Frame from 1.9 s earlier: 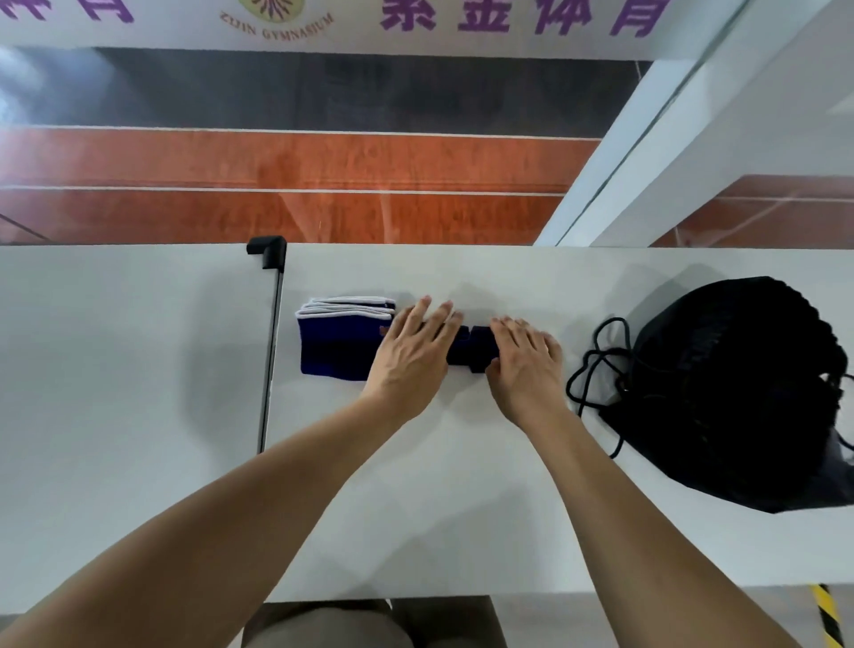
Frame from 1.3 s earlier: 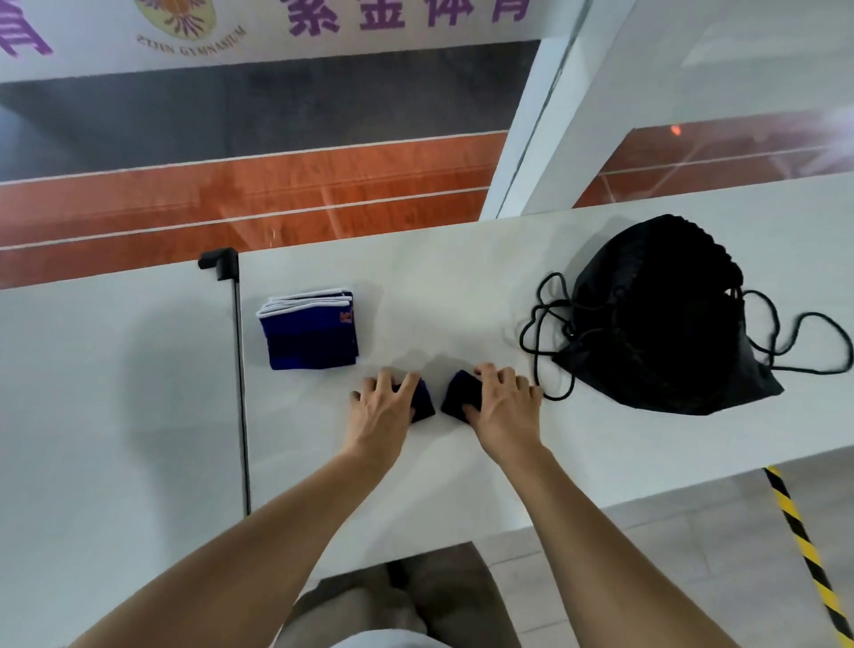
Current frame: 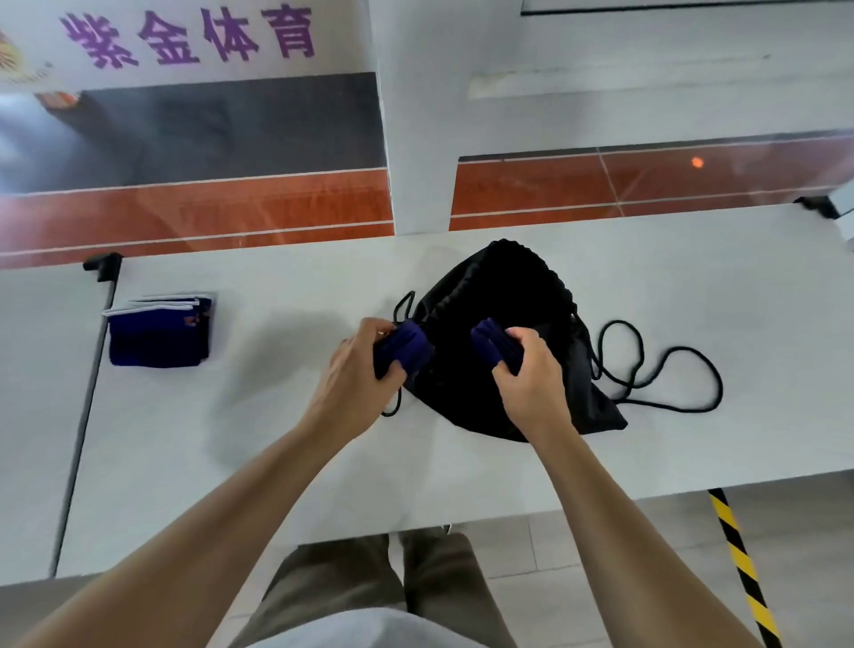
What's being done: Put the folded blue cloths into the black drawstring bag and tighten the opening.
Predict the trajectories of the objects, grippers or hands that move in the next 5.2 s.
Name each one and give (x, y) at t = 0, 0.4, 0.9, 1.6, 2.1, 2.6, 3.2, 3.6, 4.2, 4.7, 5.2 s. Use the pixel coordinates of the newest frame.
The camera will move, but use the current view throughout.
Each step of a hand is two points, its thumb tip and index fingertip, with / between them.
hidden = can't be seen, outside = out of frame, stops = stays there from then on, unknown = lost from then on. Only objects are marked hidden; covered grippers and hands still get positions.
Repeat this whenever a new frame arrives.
small folded blue cloth: (404, 349) (487, 317) (477, 326) (459, 327) (459, 327) (459, 327) (459, 327) (459, 327) (459, 327) hidden hidden
small folded blue cloth: (495, 345) hidden hidden hidden (470, 366) (470, 366) (470, 366) (470, 366) hidden hidden hidden
folded blue cloth with white trim: (160, 331) (160, 331) (160, 331) (160, 331) (160, 331) (160, 331) (165, 324) (192, 339) (367, 349) (511, 332) (520, 336)
black drawstring bag: (507, 345) (507, 345) (507, 345) (507, 345) (507, 345) (507, 345) (507, 345) (507, 345) (507, 345) (495, 360) (490, 366)
left hand: (399, 360)/(398, 328) (471, 323)/(472, 301) (465, 326)/(469, 310) (413, 356)/(417, 335) (241, 362)/(241, 342) (132, 351)/(117, 320) (152, 343)/(136, 309) (191, 357)/(165, 324) (345, 364)/(351, 332) (440, 351)/(453, 340) (461, 357)/(467, 345)
right hand: (500, 362)/(507, 331) (492, 369)/(481, 347) (491, 370)/(483, 352) (471, 344)/(470, 314) (307, 343)/(306, 308) (200, 343)/(205, 310) (186, 327)/(208, 289) (226, 334)/(241, 320) (402, 346)/(423, 317) (525, 342)/(521, 334) (545, 335)/(547, 328)

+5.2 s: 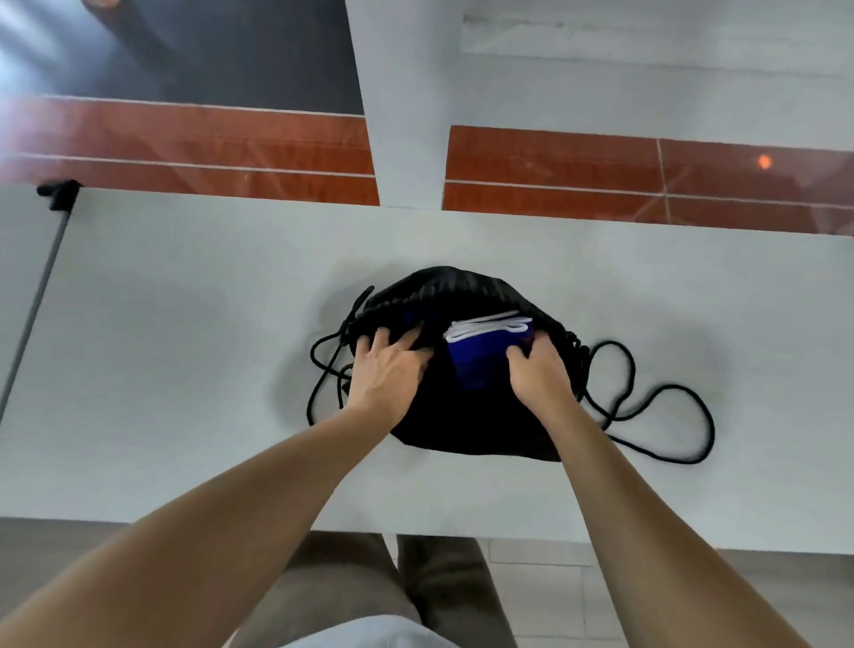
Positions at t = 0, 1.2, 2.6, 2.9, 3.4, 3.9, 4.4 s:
folded blue cloth with white trim: (487, 349) (512, 350) hidden hidden hidden hidden hidden
black drawstring bag: (460, 367) (483, 365) (443, 371) (445, 373) (450, 368) (451, 356) (453, 377)
left hand: (419, 359)/(431, 345) (450, 352)/(439, 323) (231, 273)/(231, 295) (377, 275)/(368, 301) (307, 232)/(287, 266) (402, 291)/(383, 261) (419, 303)/(414, 308)
right hand: (518, 350)/(524, 341) (626, 315)/(626, 312) (714, 318)/(705, 325) (565, 306)/(559, 344) (658, 249)/(671, 302) (537, 315)/(547, 295) (571, 363)/(560, 367)

